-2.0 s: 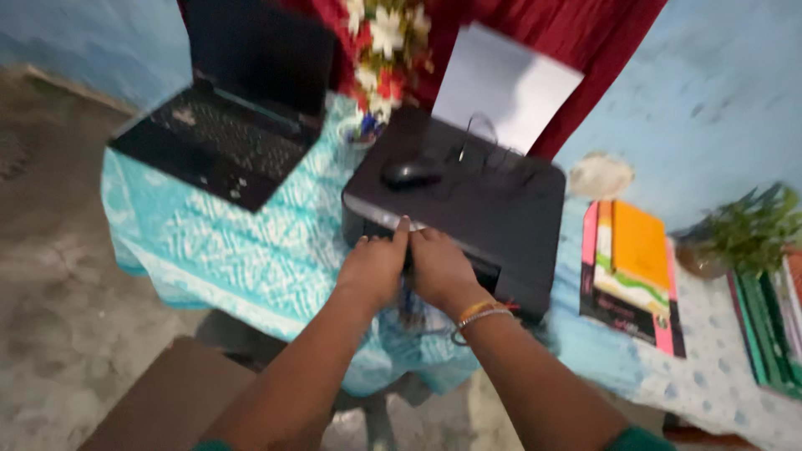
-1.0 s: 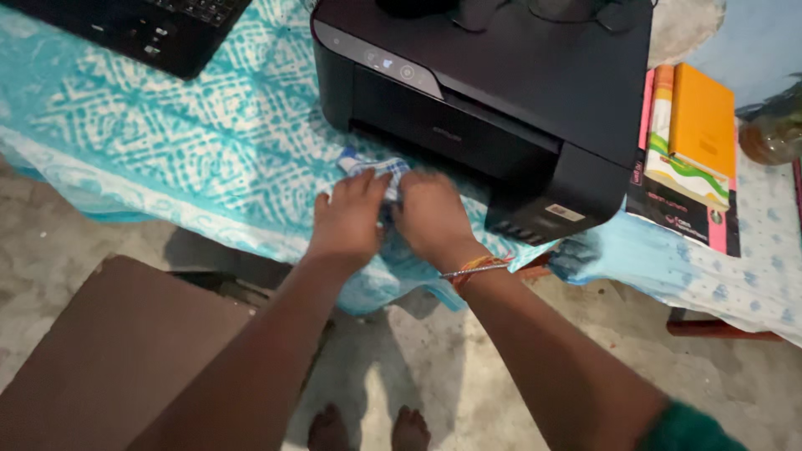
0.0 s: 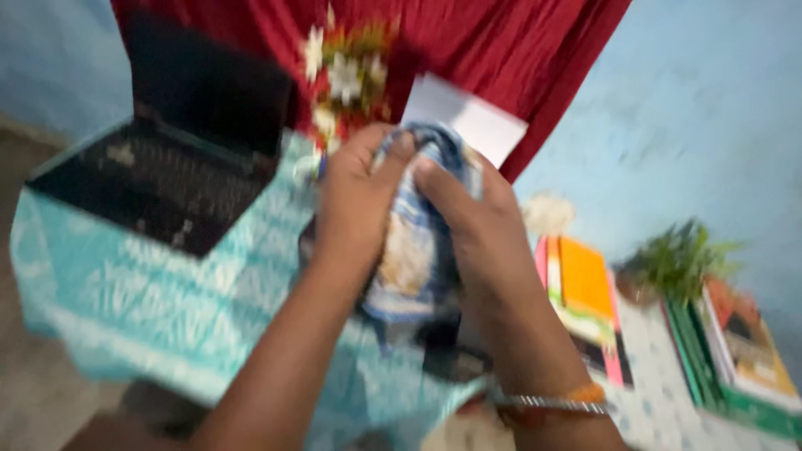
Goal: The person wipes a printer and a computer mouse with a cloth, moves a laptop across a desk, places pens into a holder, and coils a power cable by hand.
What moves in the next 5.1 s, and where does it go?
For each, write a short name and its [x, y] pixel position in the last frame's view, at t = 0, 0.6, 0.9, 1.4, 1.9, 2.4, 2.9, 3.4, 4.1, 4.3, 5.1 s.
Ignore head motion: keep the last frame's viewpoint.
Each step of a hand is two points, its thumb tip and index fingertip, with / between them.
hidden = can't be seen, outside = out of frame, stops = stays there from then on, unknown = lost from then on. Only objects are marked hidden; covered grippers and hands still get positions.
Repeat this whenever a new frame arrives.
blue and white checked cloth: [416, 238] [482, 233] [470, 226] [489, 232] [502, 241] [509, 249] [518, 265] [485, 273] [307, 325] [290, 339] [290, 339]
left hand: [414, 134]/[426, 141] [429, 202]/[431, 172] [419, 229]/[424, 201] [423, 234]/[426, 210] [421, 239]/[427, 216] [420, 246]/[427, 219] [424, 242]/[431, 215] [416, 249]/[429, 223] [301, 276]/[300, 267] [306, 270]/[311, 258] outside
right hand: [426, 165]/[415, 155] [483, 217]/[499, 214] [445, 247]/[451, 227] [465, 248]/[486, 227] [468, 251]/[489, 226] [478, 255]/[503, 235] [484, 267]/[510, 249] [497, 265]/[498, 269] [352, 278]/[336, 280] [319, 274]/[311, 263] outside

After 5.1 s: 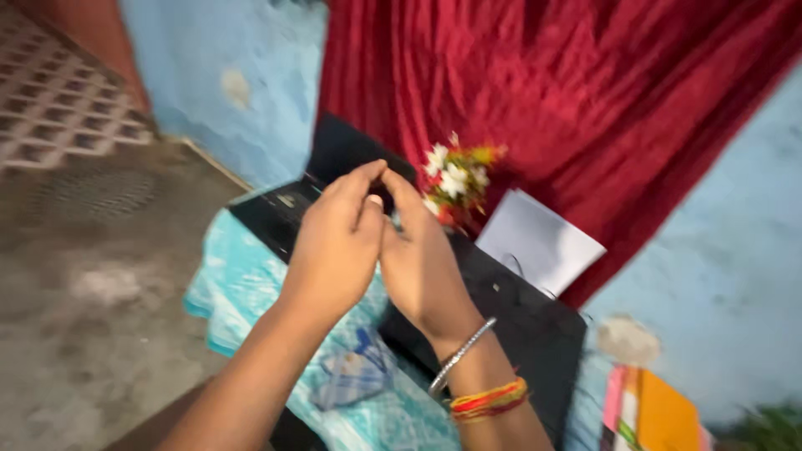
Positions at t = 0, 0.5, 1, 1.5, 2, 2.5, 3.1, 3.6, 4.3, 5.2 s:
black laptop: [301, 200] [301, 200] [301, 200] [301, 200] [301, 200] [301, 200] [370, 261] [352, 267] [358, 259] [360, 266]
left hand: [372, 197]/[379, 164] [74, 97]/[102, 29] outside [154, 18]/outside [267, 116]/[278, 87] [319, 121]/[334, 87] [350, 142]/[360, 131] [315, 145]/[319, 144] [261, 215]/[270, 209] [280, 216]/[276, 190]
right hand: [375, 207]/[374, 166] [152, 121]/[150, 47] outside [174, 22]/outside [286, 123]/[296, 94] [354, 144]/[373, 114] [365, 161]/[378, 138] [335, 158]/[334, 155] [285, 226]/[285, 218] [322, 250]/[346, 245]

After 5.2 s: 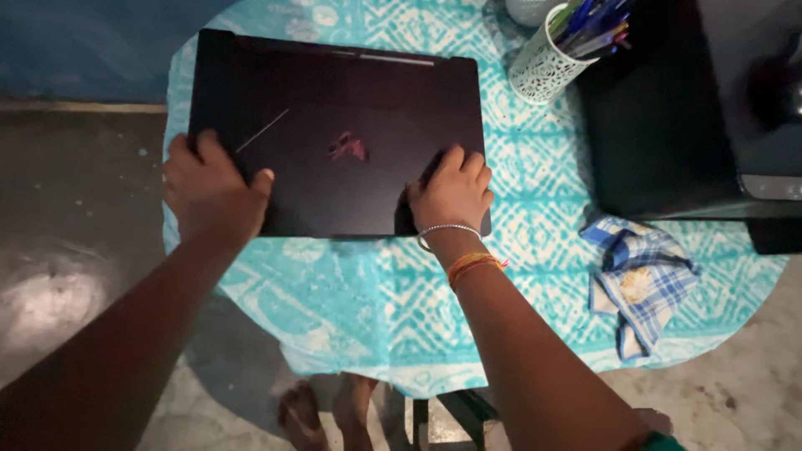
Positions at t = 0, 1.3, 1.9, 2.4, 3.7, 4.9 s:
black laptop: [341, 140] [360, 151] [425, 125] outside outside [654, 149]
left hand: [266, 175]/[202, 128] [242, 111]/[187, 143] [281, 149]/[162, 195] unknown
right hand: [412, 185]/[454, 150] [515, 162]/[547, 200] outside unknown

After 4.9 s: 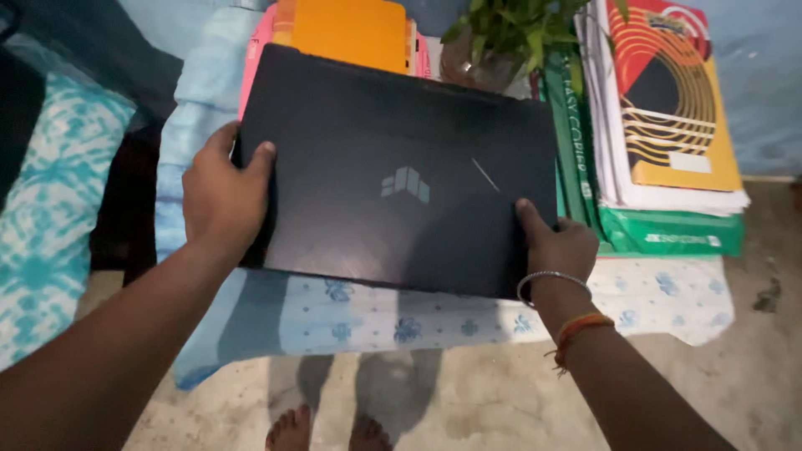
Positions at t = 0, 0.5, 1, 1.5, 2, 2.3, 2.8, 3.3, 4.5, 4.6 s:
black laptop: [395, 178] [402, 177] [398, 157] [367, 15] hidden hidden outside [320, 104] [342, 100] [357, 161]
left hand: [267, 150]/[233, 127] [276, 151]/[248, 134] [213, 105]/[158, 104] unknown
right hand: [519, 205]/[543, 232] [509, 208]/[522, 241] [552, 185]/[583, 210] [764, 61]/[768, 123] unknown

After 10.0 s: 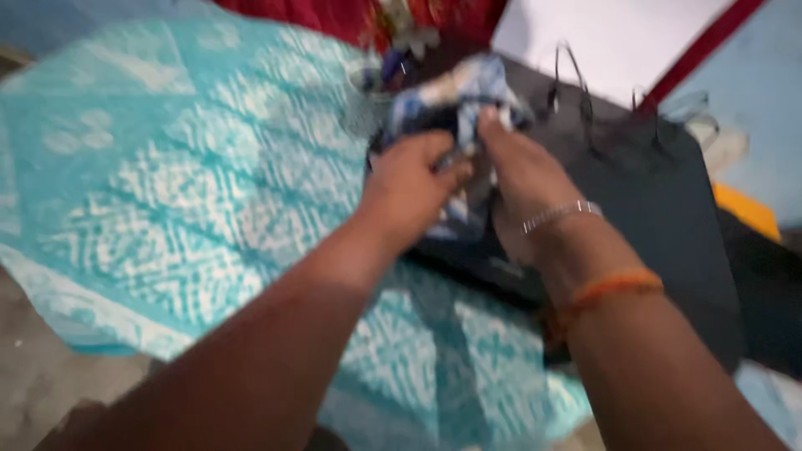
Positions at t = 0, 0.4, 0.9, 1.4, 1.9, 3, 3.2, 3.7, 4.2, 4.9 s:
blue and white checked cloth: [454, 125] [473, 133] [574, 213] [541, 219] [613, 229] [654, 176] [789, 114] outside outside [789, 295]
black wired computer mouse: [467, 148] [467, 148] [467, 148] [467, 148] [547, 131] outside hidden hidden outside outside
left hand: [475, 162]/[456, 151] [469, 129]/[471, 139] [470, 146]/[470, 83] [469, 159]/[468, 95] [522, 176]/[476, 105] outside unknown
right hand: [489, 114]/[468, 141] [529, 123]/[514, 145] [538, 185]/[547, 157] [523, 219]/[540, 169] [574, 198]/[604, 153] outside outside outside outside outside

